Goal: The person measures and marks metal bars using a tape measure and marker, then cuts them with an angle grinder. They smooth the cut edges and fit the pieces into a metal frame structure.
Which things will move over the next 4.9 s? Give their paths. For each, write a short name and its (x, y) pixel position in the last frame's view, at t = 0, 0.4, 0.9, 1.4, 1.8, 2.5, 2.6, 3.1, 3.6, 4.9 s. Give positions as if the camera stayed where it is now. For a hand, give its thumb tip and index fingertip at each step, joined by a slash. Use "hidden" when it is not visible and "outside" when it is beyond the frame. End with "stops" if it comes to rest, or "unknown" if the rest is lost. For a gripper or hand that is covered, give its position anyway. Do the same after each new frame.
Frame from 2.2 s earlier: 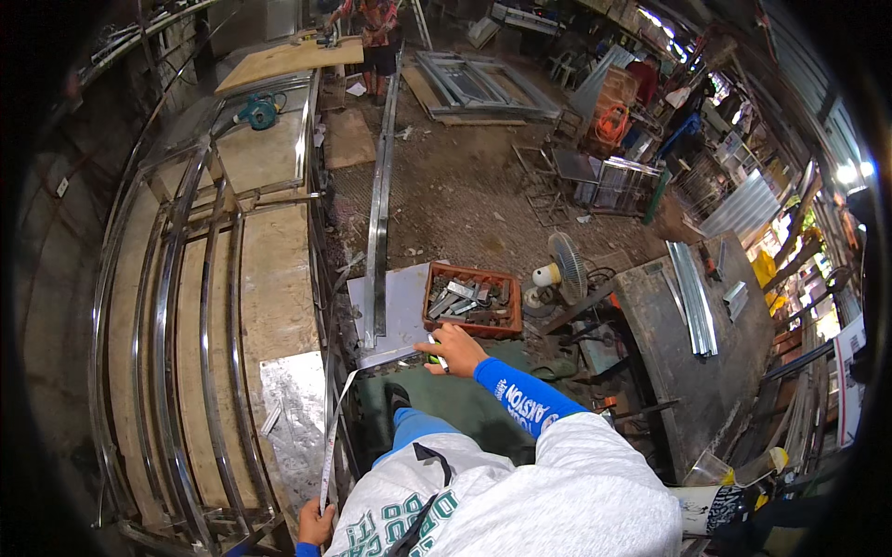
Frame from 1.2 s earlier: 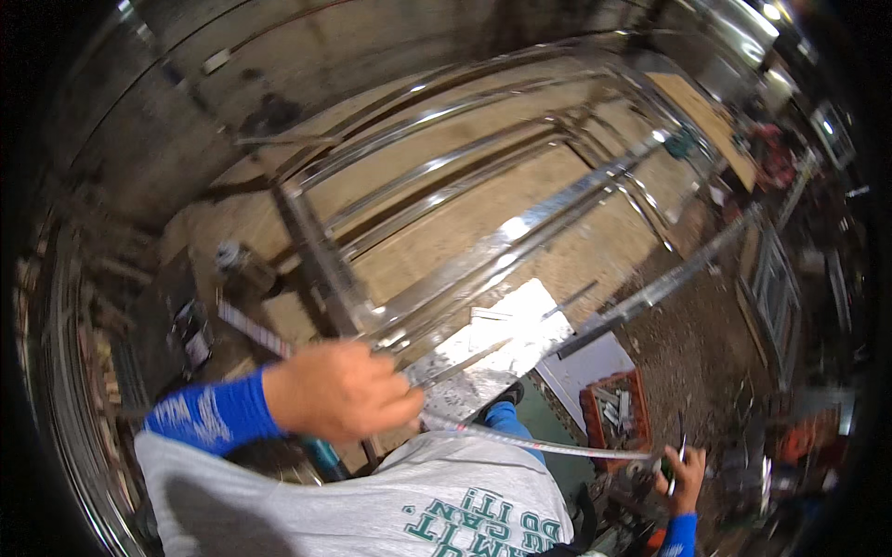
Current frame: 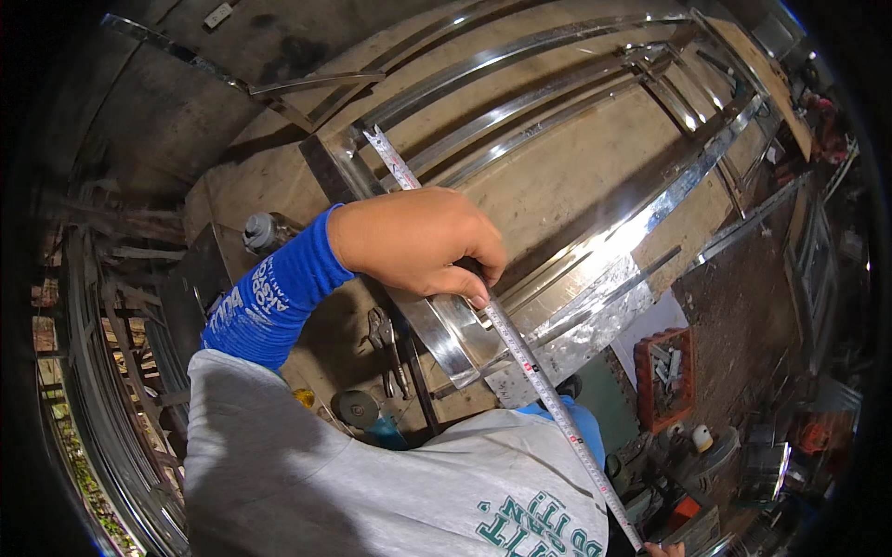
green tape measure: (652, 551) (647, 553) (650, 548) (652, 539) (654, 534) (661, 524) (665, 522) (695, 512) (780, 342) (682, 241)
white marker pen: hidden outside outside outside outside outside outside (709, 517) hidden hidden
left hand: (479, 306)/(475, 286) (476, 301)/(470, 286) (483, 297)/(480, 280) (480, 299)/(480, 282) (478, 299)/(478, 282) (477, 300)/(475, 281) (477, 302)/(475, 282) (501, 270)/(496, 250) (581, 445)/(601, 424) (524, 346)/(513, 337)
right hand: outside/(649, 542) outside/(649, 549) outside/(668, 547) outside/(671, 544) outside/(673, 542) (662, 554)/(680, 533) (663, 553)/(681, 531) (689, 511)/(698, 486) (774, 317)/(772, 291) (678, 245)/(666, 228)

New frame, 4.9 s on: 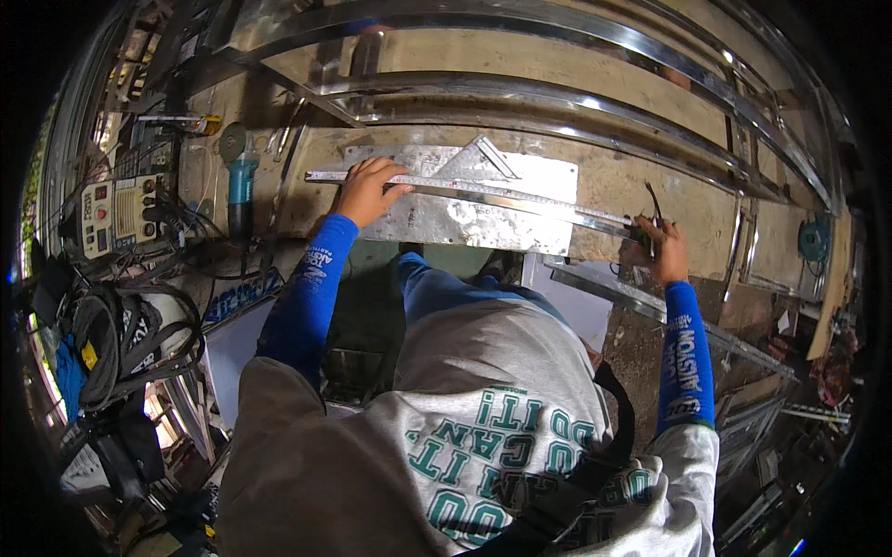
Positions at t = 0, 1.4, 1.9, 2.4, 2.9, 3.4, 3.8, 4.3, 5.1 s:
green tape measure: (643, 234) (653, 225) (655, 226) (650, 228) (624, 221) (608, 215) stops
white marker pen: hidden hidden hidden (564, 219) (492, 215) (487, 216) stops
left hand: (406, 190)/(403, 173) (426, 194)/(425, 188) stops
right hand: (640, 246)/(639, 218) (654, 233)/(660, 207) (654, 231)/(666, 204) (533, 204)/(537, 199) (478, 213)/(481, 206) (468, 211)/(475, 209) stops

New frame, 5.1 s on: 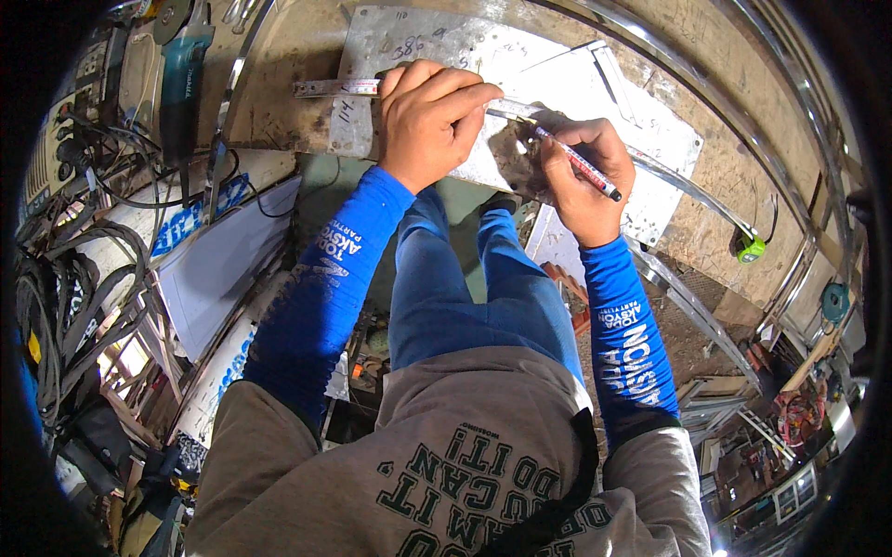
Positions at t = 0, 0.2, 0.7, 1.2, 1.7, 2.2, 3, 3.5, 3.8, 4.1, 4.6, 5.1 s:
green tape measure: (750, 248) (752, 249) (765, 272) (764, 259) (762, 468) outside hidden hidden hidden outside (544, 490) (642, 425)
white marker pen: (574, 162) (587, 173) (746, 275) hidden hidden hidden hidden hidden hidden outside hidden hidden
left hand: (476, 105)/(496, 95) (477, 104)/(497, 94) (466, 104)/(474, 94) (476, 63)/(476, 59) unknown
right hand: (547, 143)/(558, 144) (559, 150)/(568, 152) (726, 250)/(762, 251) (720, 228)/(748, 210) (691, 356)/(716, 335) (469, 517)/(484, 492) outside/(349, 546) (336, 550)/(375, 542) (325, 552)/(368, 547) outside/(490, 521) (551, 466)/(563, 383) (625, 418)/(619, 355)

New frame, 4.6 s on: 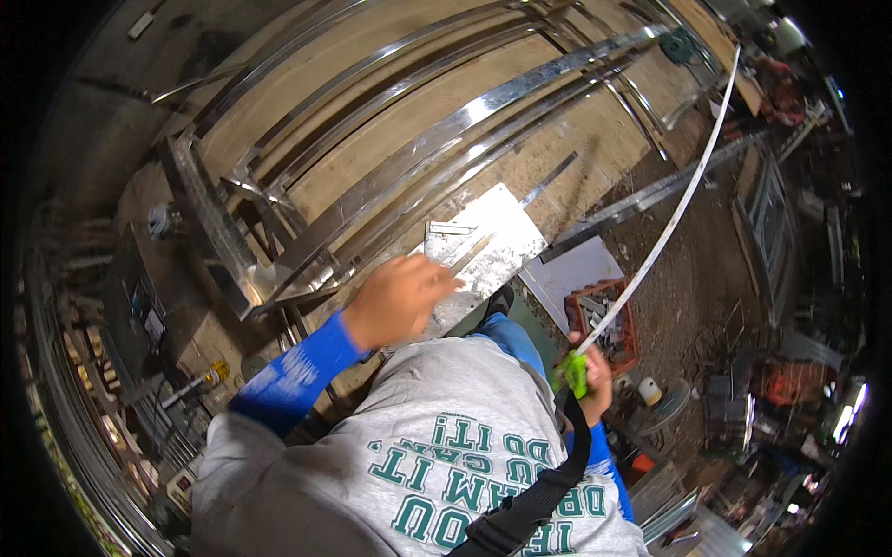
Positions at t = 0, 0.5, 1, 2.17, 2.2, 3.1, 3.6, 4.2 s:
green tape measure: (573, 372) (612, 309) (594, 163) (590, 176) stops
white marker pen: hidden hidden hidden (624, 214) (622, 216) (499, 280) (463, 290) (462, 292)
metal triangle square: (445, 240) (445, 237) (446, 235) (420, 294) stops
left hand: (435, 300)/(457, 283) (447, 228)/(445, 228) (429, 236)/(416, 229) (435, 318)/(412, 303) (434, 317)/(413, 297) stops
right hand: (594, 367)/(571, 339) (626, 311)/(595, 296) (579, 163)/(588, 150) (614, 203)/(623, 192) (612, 208)/(621, 196) (487, 279)/(488, 269) (458, 291)/(459, 283) (457, 295)/(457, 285)

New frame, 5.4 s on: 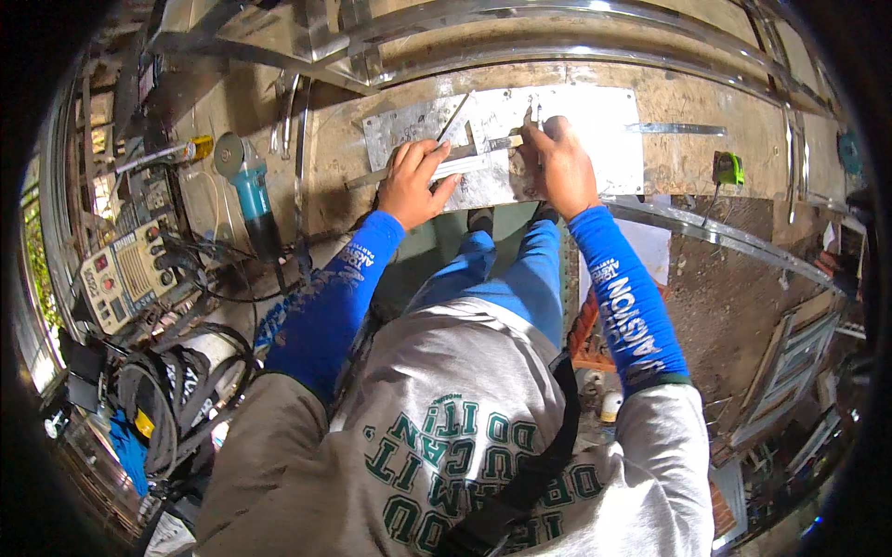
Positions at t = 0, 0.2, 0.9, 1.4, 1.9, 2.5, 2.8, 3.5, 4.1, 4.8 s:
white marker pen: (537, 123) (530, 125) (581, 213) (556, 221) (514, 179) (533, 173) (528, 123) (548, 185) (529, 190) (520, 188)
right hand: (533, 152)/(528, 130) (530, 161)/(527, 139) (575, 204)/(579, 195) (547, 212)/(556, 203) (506, 177)/(514, 168) (524, 179)/(525, 160) (532, 156)/(524, 133) (539, 177)/(539, 162) (517, 185)/(527, 176) (509, 182)/(519, 173)

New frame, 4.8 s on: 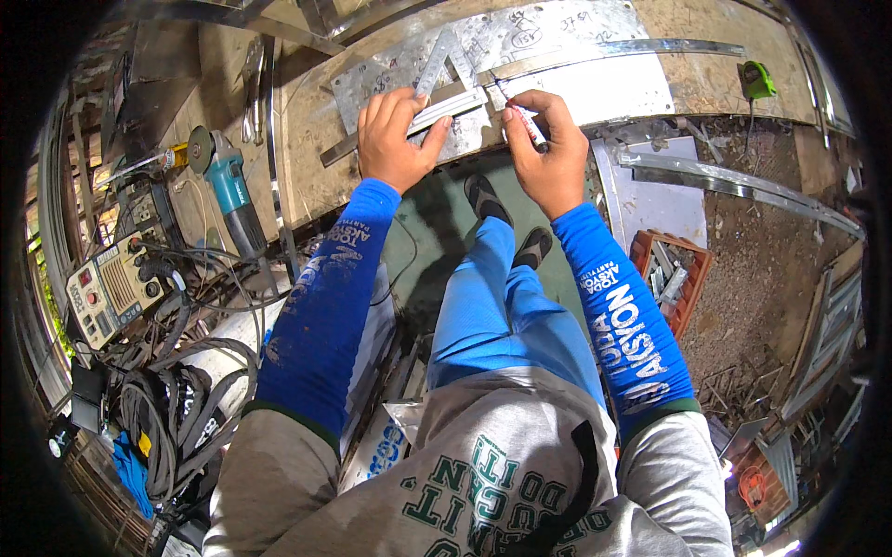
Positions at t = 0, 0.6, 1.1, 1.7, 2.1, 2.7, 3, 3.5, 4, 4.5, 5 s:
white marker pen: (524, 120) (540, 117) (543, 128) (512, 120) (538, 130) (508, 52) (540, 93) (554, 128) (514, 104) (506, 104) (547, 128)
right hand: (508, 113)/(518, 102) (523, 108)/(534, 99) (528, 120)/(537, 112) (496, 111)/(506, 103) (520, 119)/(523, 102) (534, 80)/(512, 56) (527, 90)/(520, 71) (538, 120)/(542, 103) (496, 100)/(508, 86) (492, 100)/(502, 89) (534, 117)/(529, 98)

